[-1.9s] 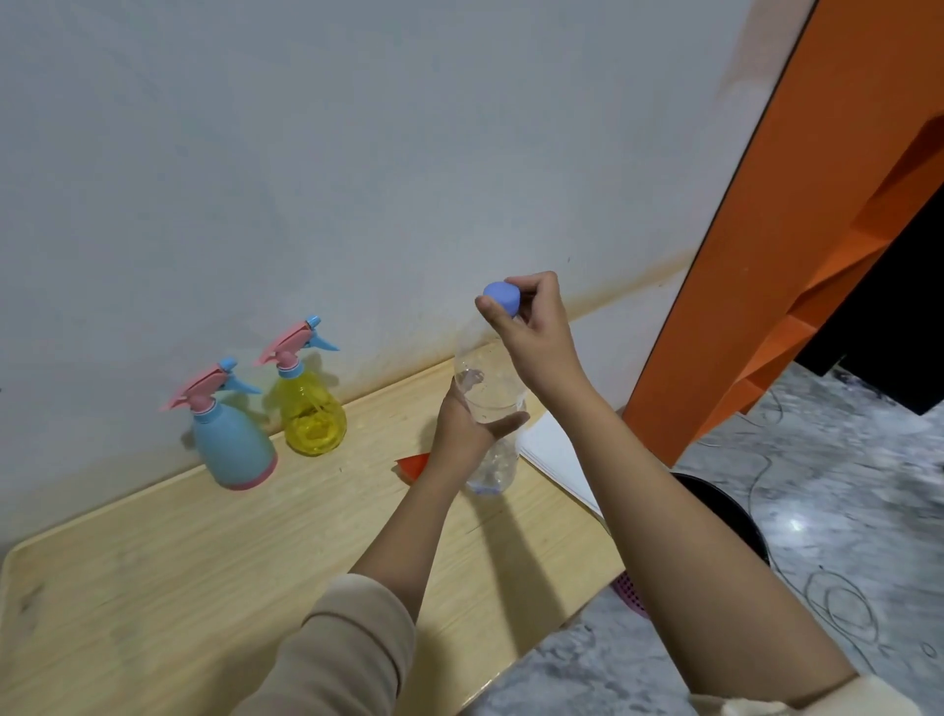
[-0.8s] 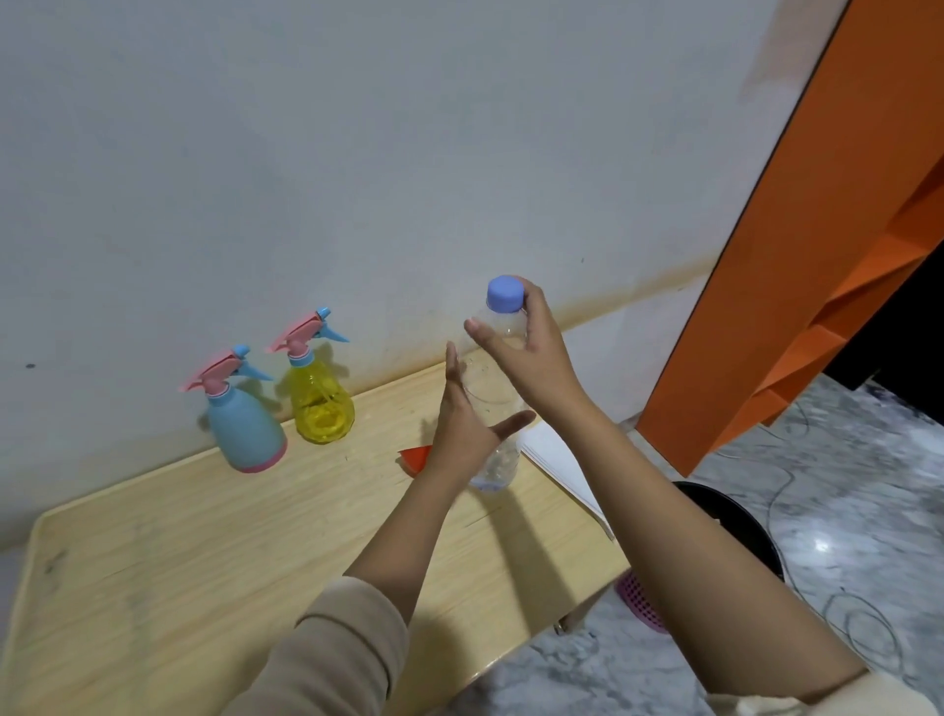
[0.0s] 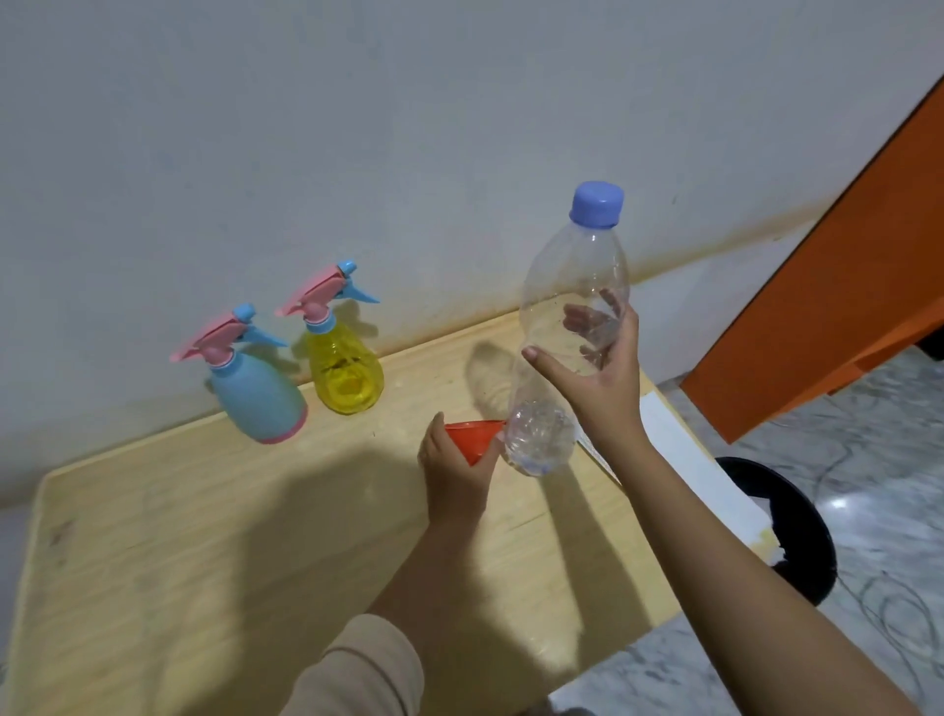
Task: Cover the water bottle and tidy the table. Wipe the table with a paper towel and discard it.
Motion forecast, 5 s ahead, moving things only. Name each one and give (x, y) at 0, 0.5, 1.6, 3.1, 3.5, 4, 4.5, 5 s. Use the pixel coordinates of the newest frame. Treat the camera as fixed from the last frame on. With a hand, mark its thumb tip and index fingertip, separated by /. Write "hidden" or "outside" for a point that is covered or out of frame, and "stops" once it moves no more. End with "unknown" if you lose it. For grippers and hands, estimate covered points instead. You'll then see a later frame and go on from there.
clear plastic water bottle with blue cap: (568, 332) (558, 227) (523, 212) (514, 250) stops
red plastic funnel: (474, 438) (454, 369) (448, 352) stops
white paper towel sheet: (690, 469) (690, 469) (690, 469) (678, 472) (685, 479) (697, 438) (478, 445) (444, 424)
left hand: (503, 439)/(441, 419) (473, 378)/(423, 326) (472, 357)/(435, 330) (457, 566)/(420, 532) (458, 565)/(418, 528) (449, 575)/(415, 542) (398, 560)/(361, 543) (395, 559)/(350, 541)
right hand: (524, 352)/(596, 290) (518, 267)/(569, 201) (499, 276)/(524, 236) (647, 467)/(637, 471) (660, 461)/(650, 460) (681, 398)/(676, 392) (469, 407)/(462, 414) (413, 450)/(412, 402)

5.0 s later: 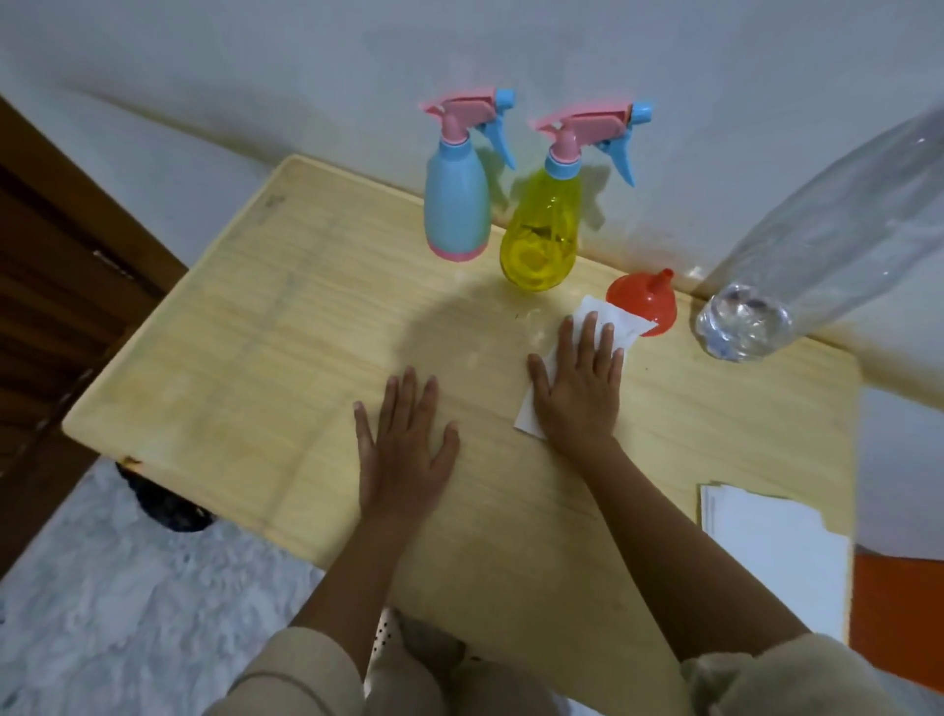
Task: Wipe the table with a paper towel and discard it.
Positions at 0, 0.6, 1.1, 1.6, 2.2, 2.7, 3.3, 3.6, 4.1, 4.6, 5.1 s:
white paper towel sheet: (587, 359) (552, 338) (505, 354) (358, 312) (316, 278) (320, 236) (295, 230) (224, 236) (203, 262) (260, 284) (471, 345)
left hand: (449, 425)/(430, 380) (447, 431)/(426, 383) (263, 372)/(231, 323) (211, 357)/(186, 301) (211, 356)/(187, 301) (216, 354)/(195, 308) (182, 341)/(159, 311) (170, 342)/(146, 314) (171, 343)/(144, 316) (195, 357)/(189, 318) (254, 370)/(223, 331)
right hand: (537, 357)/(573, 317) (503, 354)/(533, 309) (456, 335)/(514, 313) (305, 289)/(370, 271) (289, 297)/(345, 270) (274, 259)/(328, 225) (284, 244)/(329, 214) (220, 266)/(243, 223) (219, 303)/(220, 259) (276, 313)/(291, 273) (473, 367)/(500, 334)

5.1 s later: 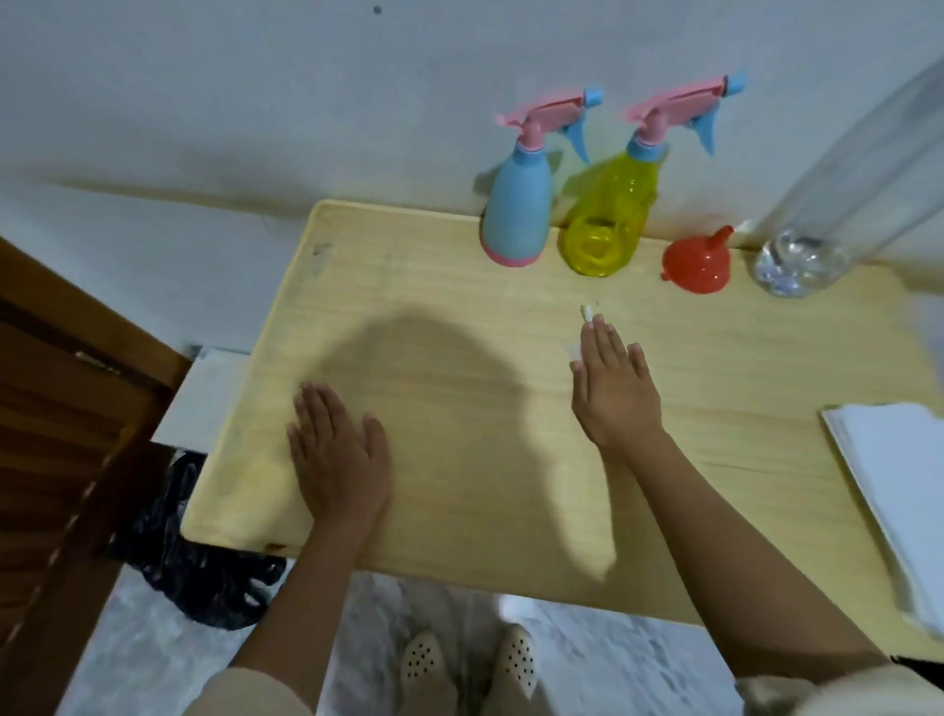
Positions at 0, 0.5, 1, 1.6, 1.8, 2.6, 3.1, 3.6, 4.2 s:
white paper towel sheet: (586, 337) (711, 403) (413, 346) (406, 430) (636, 453) (499, 532) (501, 549) (571, 645) outside
left hand: (367, 419)/(317, 388) (375, 420)/(322, 391) (256, 452)/(257, 416) (270, 461)/(249, 416) (379, 480)/(341, 444) (354, 579)/(354, 497) (357, 562)/(354, 516) (440, 606)/(436, 575) outside
right hand: (582, 360)/(593, 322) (685, 414)/(724, 396) (379, 363)/(422, 337) (399, 468)/(404, 423) (638, 487)/(652, 441) (480, 557)/(519, 493) (492, 582)/(497, 522) (563, 656)/(562, 607) outside

